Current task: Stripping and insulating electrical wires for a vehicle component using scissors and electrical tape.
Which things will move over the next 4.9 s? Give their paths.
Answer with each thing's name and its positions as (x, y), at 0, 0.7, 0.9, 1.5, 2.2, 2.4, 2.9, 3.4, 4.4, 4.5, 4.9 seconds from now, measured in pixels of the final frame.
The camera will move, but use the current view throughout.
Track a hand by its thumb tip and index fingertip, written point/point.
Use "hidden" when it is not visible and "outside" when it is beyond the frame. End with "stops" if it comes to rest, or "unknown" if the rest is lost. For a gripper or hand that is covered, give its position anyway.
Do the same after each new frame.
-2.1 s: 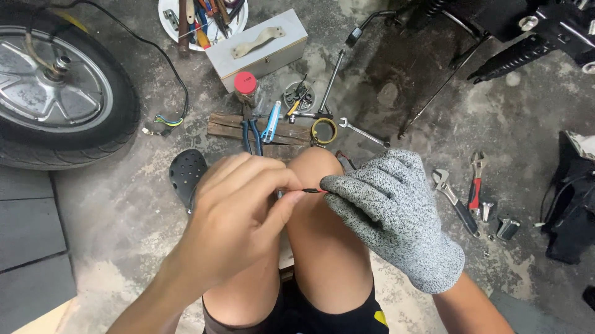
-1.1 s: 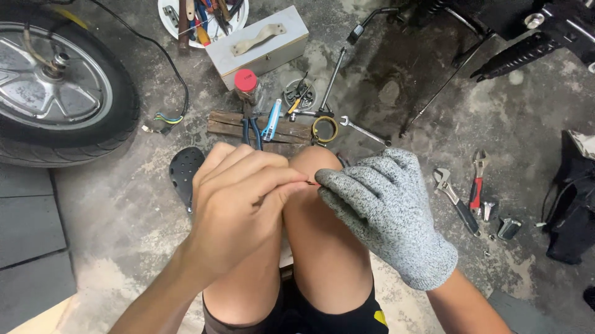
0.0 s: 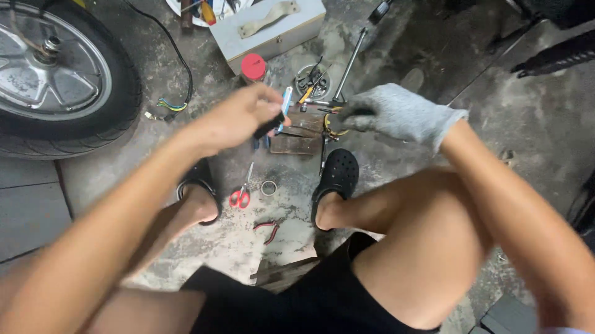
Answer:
small black switch with red and black wires: (269, 126) (289, 132) stops
roll of black electrical tape: (269, 188) (269, 188) (269, 188) (257, 169) (280, 200) (274, 197) (294, 193) (315, 170) (311, 162) (311, 164) (303, 177)
left hand: (279, 110)/(283, 111) (295, 129)/(288, 130) (294, 124)/(287, 125) (222, 165)/(218, 159) (242, 222)/(224, 195) (262, 229)/(235, 208) (256, 222)/(249, 187) (283, 197)/(293, 173) (293, 167)/(291, 144) (295, 170)/(292, 148) (282, 162)/(278, 147)
right hand: (349, 125)/(346, 114) (331, 121)/(339, 107) (318, 151)/(328, 145) (258, 166)/(258, 153) (292, 200)/(296, 156) (288, 238)/(311, 150) (289, 230)/(294, 154) (315, 199)/(308, 139) (308, 186)/(307, 140) (308, 186)/(308, 141) (298, 201)/(299, 151)

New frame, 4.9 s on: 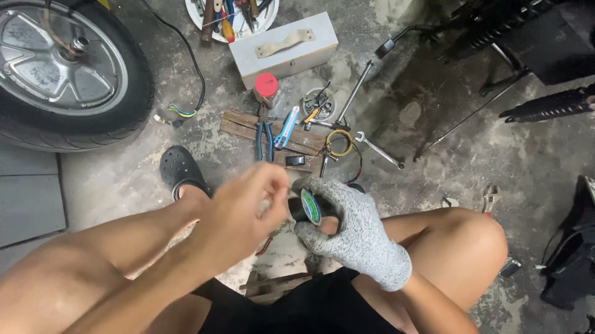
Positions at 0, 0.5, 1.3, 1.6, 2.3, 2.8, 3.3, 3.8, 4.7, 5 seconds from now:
roll of black electrical tape: (306, 207) (303, 206) (299, 211) (304, 211) (307, 208) (305, 222) (303, 224) (300, 225) (298, 216) (290, 221)
red-handled scissors: (237, 188) (237, 188) (237, 188) (237, 188) (244, 219) (229, 260) (236, 254) (234, 255) (206, 245) (191, 246)
left hand: (285, 198)/(282, 185) (270, 172)/(279, 170) (268, 175)/(274, 175) (230, 158)/(238, 166) (176, 164)/(207, 168) (192, 293)/(210, 250) (186, 301)/(195, 290) (182, 299)/(185, 302) (199, 281)/(206, 247) (187, 280)/(189, 252)
right hand: (299, 234)/(302, 185) (302, 237)/(301, 179) (303, 230)/(300, 188) (313, 227)/(307, 186) (314, 231)/(315, 185) (311, 242)/(306, 193) (306, 244)/(298, 196) (303, 247)/(295, 198) (301, 241)/(303, 183) (297, 235)/(289, 202)

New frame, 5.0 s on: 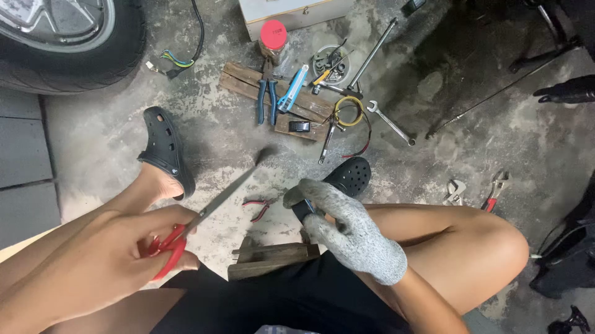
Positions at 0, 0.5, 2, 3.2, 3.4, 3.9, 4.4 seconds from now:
small black switch with red and black wires: (299, 126) (299, 126) (299, 126) (299, 126) (299, 126) (316, 130) (323, 121)
roll of black electrical tape: (304, 211) hidden (261, 174) stops
red-handled scissors: (192, 226) (191, 209) (226, 161) (236, 162) stops
short piece of black tape: (265, 154) (260, 153) hidden (263, 183) (289, 151) (328, 103) (365, 73)
left hand: (187, 263)/(189, 231) (176, 241)/(177, 218) (233, 174)/(221, 163) (252, 192)/(253, 185) (247, 190)/(242, 175) (312, 135)/(324, 101) (312, 133)/(352, 68)
right hand: (308, 223)/(302, 185) (256, 184)/(255, 171) (311, 167)/(304, 136) (367, 164)/(377, 154) (361, 156)/(369, 143) (357, 157)/(365, 145) (366, 148)/(372, 100)

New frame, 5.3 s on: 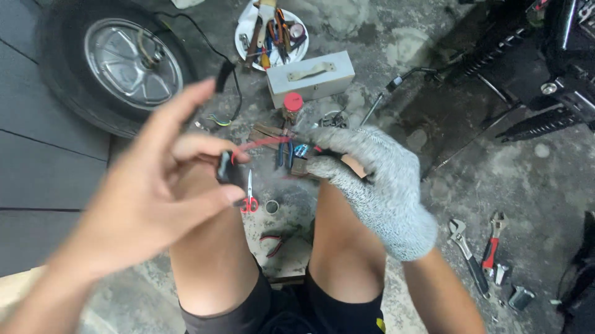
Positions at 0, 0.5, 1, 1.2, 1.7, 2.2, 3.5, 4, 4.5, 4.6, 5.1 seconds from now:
small black switch with red and black wires: (226, 167) (257, 177) (259, 179) (260, 181) (258, 181) (265, 190) (267, 182) (288, 182) (262, 176) (273, 183) (263, 178)
short piece of black tape: (224, 76) (263, 116) (253, 111) (262, 112) (271, 111) (284, 126) (285, 168) (289, 143) (299, 171) stops
left hand: (235, 196)/(206, 84) (261, 193)/(253, 126) (273, 202)/(249, 118) (278, 193)/(259, 117) (283, 186)/(263, 117) (283, 185)/(266, 131) (286, 166)/(278, 172) (266, 185)/(281, 156) (264, 207)/(287, 175) (264, 202)/(289, 172) (289, 176)/(289, 163)
right hand: (315, 166)/(322, 136) (327, 176)/(312, 156) (328, 188)/(314, 169) (328, 190)/(312, 172) (311, 205)/(313, 159) (307, 191)/(306, 175) (307, 194)/(309, 175) (306, 193)/(308, 176) (311, 184)/(310, 175) (311, 184)/(310, 175) (313, 187)/(310, 169)

